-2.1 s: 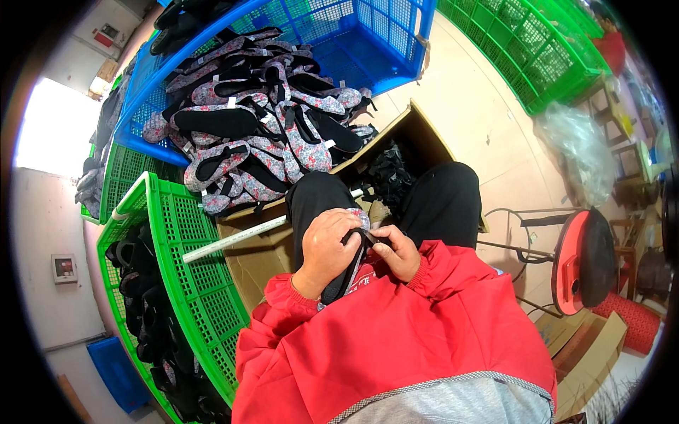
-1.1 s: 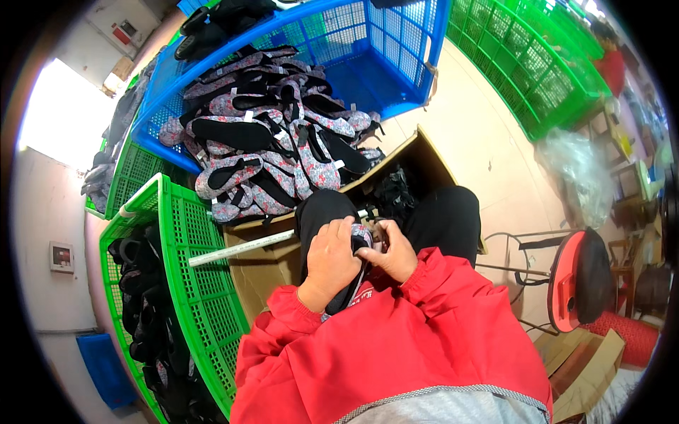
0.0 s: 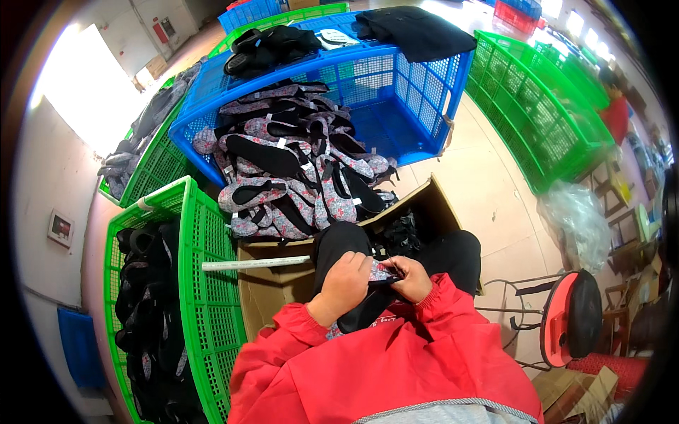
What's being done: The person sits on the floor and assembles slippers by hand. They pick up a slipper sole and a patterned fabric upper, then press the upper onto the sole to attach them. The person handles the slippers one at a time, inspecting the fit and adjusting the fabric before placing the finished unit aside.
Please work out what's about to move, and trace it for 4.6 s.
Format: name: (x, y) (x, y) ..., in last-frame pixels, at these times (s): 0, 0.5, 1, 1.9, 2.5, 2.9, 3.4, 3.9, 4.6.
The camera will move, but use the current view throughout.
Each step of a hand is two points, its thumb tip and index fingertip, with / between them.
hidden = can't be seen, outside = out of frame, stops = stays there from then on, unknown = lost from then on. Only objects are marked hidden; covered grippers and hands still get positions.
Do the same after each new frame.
floral slipper with black sole: (369, 291) (363, 316) (365, 316) (349, 303) stops
small metal thread snips: (395, 271) (396, 297) (383, 280) (377, 282) (377, 288) (373, 294) (374, 291) (378, 288) (382, 276)
left hand: (362, 278)/(370, 261) (370, 307)/(367, 306) (359, 291)/(377, 296) (363, 263)/(348, 272) (369, 267)/(353, 272) (343, 262)/(339, 274) (364, 279)/(366, 270) (367, 270)/(364, 268) (365, 262)/(362, 262)
right hand: (388, 282)/(380, 267) (393, 309)/(382, 304) (371, 292)/(363, 279) (362, 293)/(364, 284) (362, 296)/(372, 296) (360, 296)/(374, 297) (360, 294)/(372, 296) (360, 293)/(374, 295) (379, 278)/(379, 273)

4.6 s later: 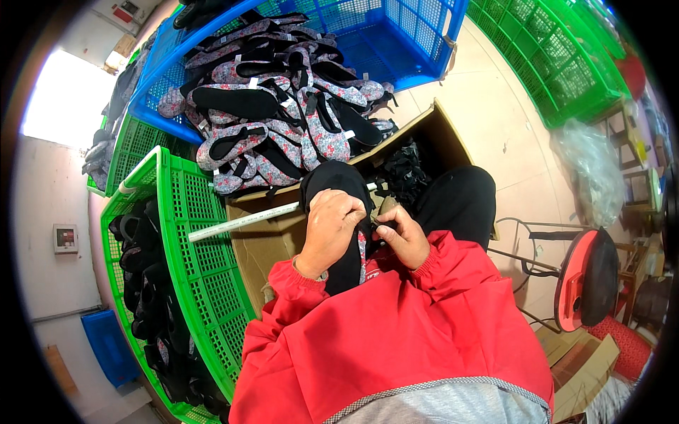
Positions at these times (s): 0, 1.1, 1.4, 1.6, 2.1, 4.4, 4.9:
floral slipper with black sole: (347, 263) (346, 260) (352, 252) (342, 246) (337, 246) (302, 223) (325, 224)
small metal thread snips: (384, 225) (380, 236) (384, 235) (381, 235) (383, 231) (378, 231) (397, 230)
left hand: (361, 212)/(358, 212) (379, 180)/(376, 178) (395, 156)/(394, 150) (350, 154)/(353, 142) (319, 216)/(317, 206) (269, 220)/(270, 222) (313, 230)/(308, 230)
right hand: (380, 228)/(380, 221) (370, 246)/(373, 229) (373, 245)/(374, 230) (371, 243)/(373, 229) (370, 240)/(373, 228) (375, 245)/(370, 223) (376, 239)/(376, 218)

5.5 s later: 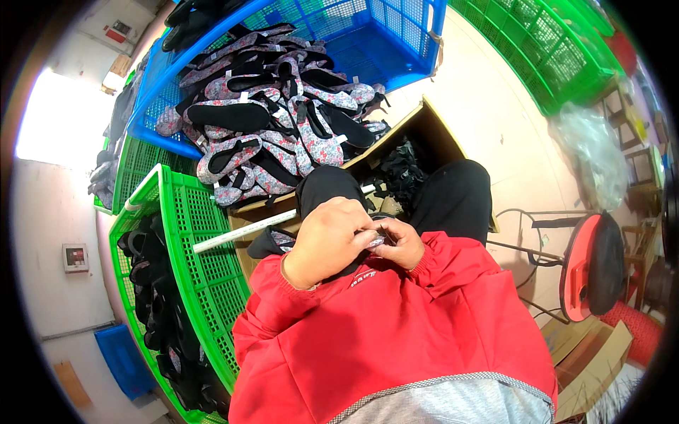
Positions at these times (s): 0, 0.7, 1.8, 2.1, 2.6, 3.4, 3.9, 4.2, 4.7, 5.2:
small metal thread snips: (386, 233) (401, 211) (380, 215) (379, 217) (378, 218) (403, 197) (405, 197) (415, 187) (393, 212) (383, 211)
left hand: (373, 236)/(368, 229) (363, 206)/(354, 210) (355, 200)/(359, 202) (354, 200)/(360, 201) (357, 198)/(359, 197) (359, 209)/(363, 202) (366, 213)/(366, 212) (363, 206)/(362, 205) stops
right hand: (371, 249)/(366, 232) (398, 224)/(380, 210) (379, 224)/(376, 214) (378, 227)/(374, 217) (379, 231)/(373, 219) (379, 205)/(380, 205) (382, 203)/(382, 204) (393, 190)/(389, 192) (393, 213)/(387, 210) (384, 229)/(378, 221)

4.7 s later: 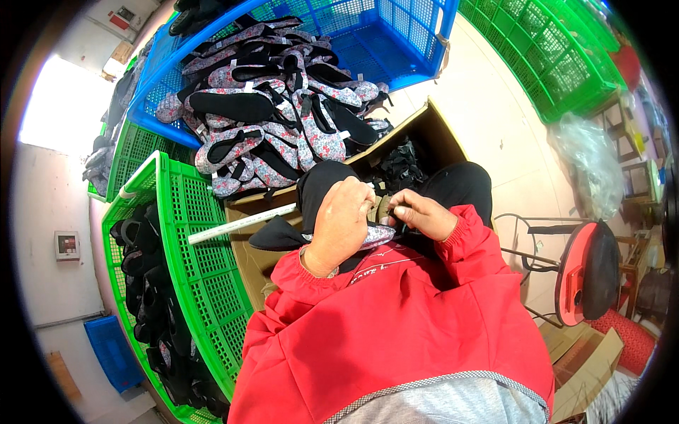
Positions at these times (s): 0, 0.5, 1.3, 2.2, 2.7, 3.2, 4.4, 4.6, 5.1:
floral slipper with black sole: (334, 236) (335, 237) (336, 232) (344, 215) stops
left hand: (368, 202)/(367, 202) (372, 201)/(369, 203) (367, 190)/(367, 188) (378, 155)/(382, 149) (381, 157)/(380, 133) (377, 157)/(378, 130) (379, 164)/(388, 154) (380, 171)/(391, 144) (380, 175)/(384, 163)
right hand: (396, 211)/(390, 208) (387, 226)/(382, 218) (387, 238)/(383, 214) (383, 232)/(384, 224) stops

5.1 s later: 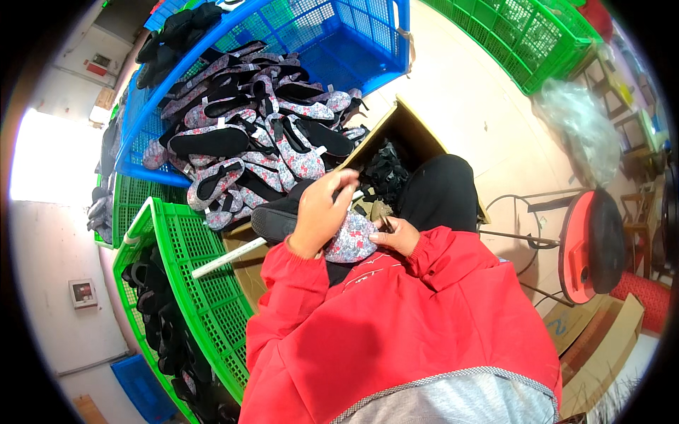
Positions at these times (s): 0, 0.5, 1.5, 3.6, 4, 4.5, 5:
floral slipper with black sole: (327, 231) (322, 230) (337, 257) hidden (341, 259) stops
small metal thread snips: (386, 225) (391, 210) (382, 222) (360, 224) (360, 223) (360, 222) (361, 217)
left hand: (350, 189)/(352, 176) (320, 242)/(330, 222) (332, 259)/(322, 250) unknown
right hand: (371, 236)/(371, 231) (380, 215)/(370, 213) (376, 233)/(371, 218) (362, 239)/(354, 221) (360, 238)/(351, 220) (360, 239)/(351, 222) (357, 232)/(351, 219)

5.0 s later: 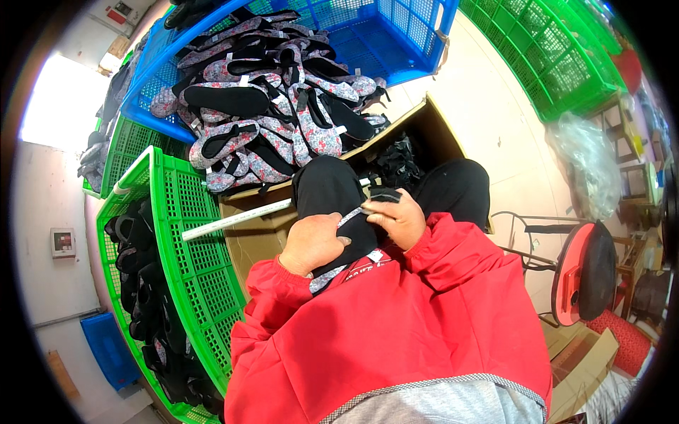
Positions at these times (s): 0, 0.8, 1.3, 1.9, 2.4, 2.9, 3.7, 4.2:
floral slipper with black sole: (350, 242) (349, 242) (348, 239) (337, 239) (319, 213) (363, 169) (377, 227) (360, 233)
small metal thread snips: (379, 204) (401, 193) (399, 196) (419, 190) (403, 194) (444, 186) hidden hidden
left hand: (347, 241)/(336, 230) (346, 243)/(336, 230) (344, 242)/(334, 232) (326, 253)/(322, 235) (328, 239)/(338, 222) (377, 221)/(390, 195) (370, 215)/(370, 220) (345, 213)/(343, 215)
right hand: (372, 217)/(368, 204) (384, 191)/(385, 192) (381, 201)/(383, 203) (401, 192)/(397, 199) (397, 194)/(376, 204) (428, 192)/(420, 184) (389, 247)/(396, 233) (368, 243)/(372, 234)

